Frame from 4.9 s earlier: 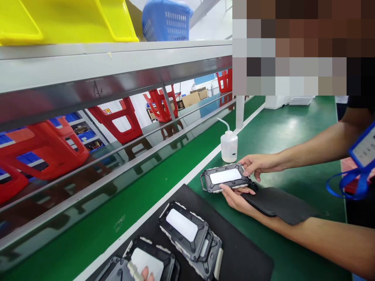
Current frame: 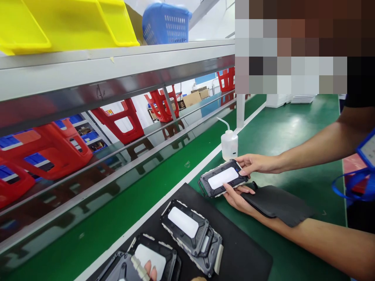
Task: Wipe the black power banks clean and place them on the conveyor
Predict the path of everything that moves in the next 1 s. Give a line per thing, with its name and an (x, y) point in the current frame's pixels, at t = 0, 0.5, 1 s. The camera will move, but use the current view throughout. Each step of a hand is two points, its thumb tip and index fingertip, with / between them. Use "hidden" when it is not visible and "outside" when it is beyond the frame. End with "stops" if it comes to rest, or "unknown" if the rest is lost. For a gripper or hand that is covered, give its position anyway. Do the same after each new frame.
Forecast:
right hand: (233, 162)/(232, 171) (232, 158)/(230, 162) outside

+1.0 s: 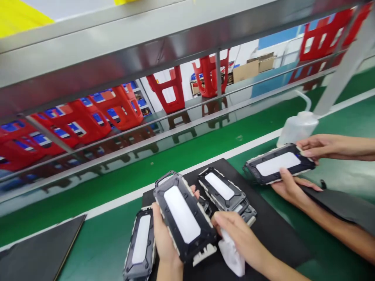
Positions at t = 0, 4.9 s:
black power bank with white light panel: (183, 216) (182, 196)
white wiping cloth: (231, 254) (229, 232)
left hand: (161, 198)/(190, 185) (158, 184)/(189, 172)
right hand: (210, 214)/(220, 238) (221, 211)/(214, 231)

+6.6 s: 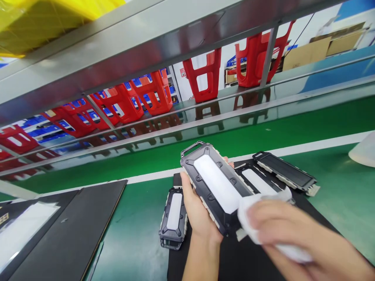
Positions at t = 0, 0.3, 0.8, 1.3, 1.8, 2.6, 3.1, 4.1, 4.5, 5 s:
black power bank with white light panel: (217, 186) (218, 188) (216, 187) (220, 188) (221, 189) (222, 188) (220, 188) (218, 165) (220, 138) (227, 196)
white wiping cloth: (261, 219) (279, 207) (274, 264) (264, 268) (266, 270) (268, 270) (274, 255) (292, 233) hidden outside
left hand: (186, 168)/(220, 157) (183, 170)/(222, 158) (180, 169)/(221, 156) (182, 169)/(227, 156) (181, 169)/(227, 156) (183, 168)/(226, 155) (186, 167)/(224, 157) (171, 138)/(230, 126) (157, 100)/(245, 68) (187, 174)/(226, 162)
right hand: (258, 239)/(246, 245) (282, 203)/(269, 209) (236, 216)/(221, 195) (239, 214)/(225, 192) (238, 216)/(226, 194) (238, 216)/(225, 190) (243, 225)/(226, 191) (263, 177)/(228, 179) unknown

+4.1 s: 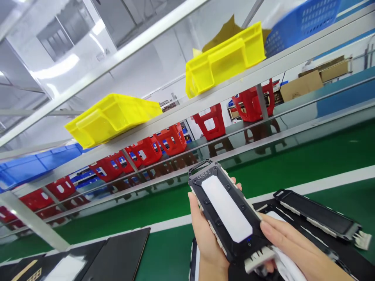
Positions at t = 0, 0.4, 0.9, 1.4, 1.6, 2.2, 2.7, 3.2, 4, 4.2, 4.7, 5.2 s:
black power bank with white light panel: (227, 209) (220, 193) (238, 236) outside outside outside outside outside outside outside outside outside
white wiping cloth: (288, 267) (295, 266) outside outside outside outside outside outside outside outside outside outside
left hand: (194, 190)/(229, 180) (186, 173)/(224, 159) (208, 217)/(235, 206) outside outside outside/(232, 261) outside/(233, 264) outside/(245, 264) outside/(257, 276) outside/(256, 277) outside/(248, 275) outside
right hand: (255, 218)/(239, 221) (261, 206)/(233, 194) (273, 278)/(249, 228) outside outside (262, 277)/outside (256, 268)/outside outside (270, 280)/outside outside outside outside

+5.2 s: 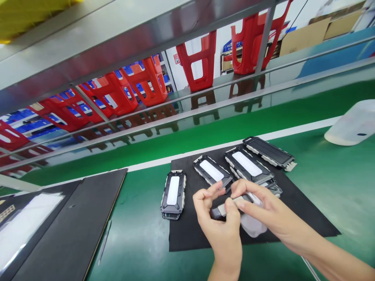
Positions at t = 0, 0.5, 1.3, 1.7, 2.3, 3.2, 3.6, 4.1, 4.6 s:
black power bank with white light panel: (230, 208) (231, 207) (233, 210) (231, 212) (230, 207) (220, 200) (220, 196) outside hidden
white wiping cloth: (253, 222) (251, 221) (250, 225) (248, 227) (245, 224) (240, 213) (254, 220) (247, 220) (238, 219)
left hand: (225, 199)/(212, 196) (216, 199)/(214, 194) (214, 200)/(212, 192) (215, 201)/(213, 193) (211, 198)/(212, 190) unknown
right hand: (233, 196)/(237, 202) (232, 190)/(239, 204) (228, 201)/(236, 205) (235, 198)/(238, 210) (236, 197)/(232, 201) (231, 186)/(221, 189) (234, 191)/(221, 176) (230, 191)/(224, 193) (223, 200)/(220, 205)

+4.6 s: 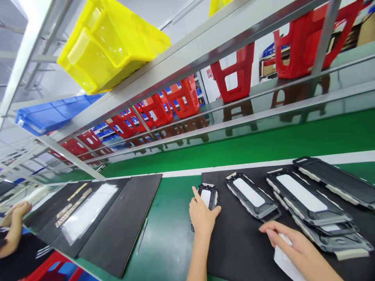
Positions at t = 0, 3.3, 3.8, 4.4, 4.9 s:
black power bank with white light panel: (207, 200) (261, 251) (267, 253) (278, 259) (278, 246)
white wiping cloth: (287, 259) hidden outside outside outside
left hand: (216, 207)/(192, 188) (240, 219)/(225, 205) (246, 227)/(223, 220) (246, 243)/(241, 236) (264, 225)/(247, 223)

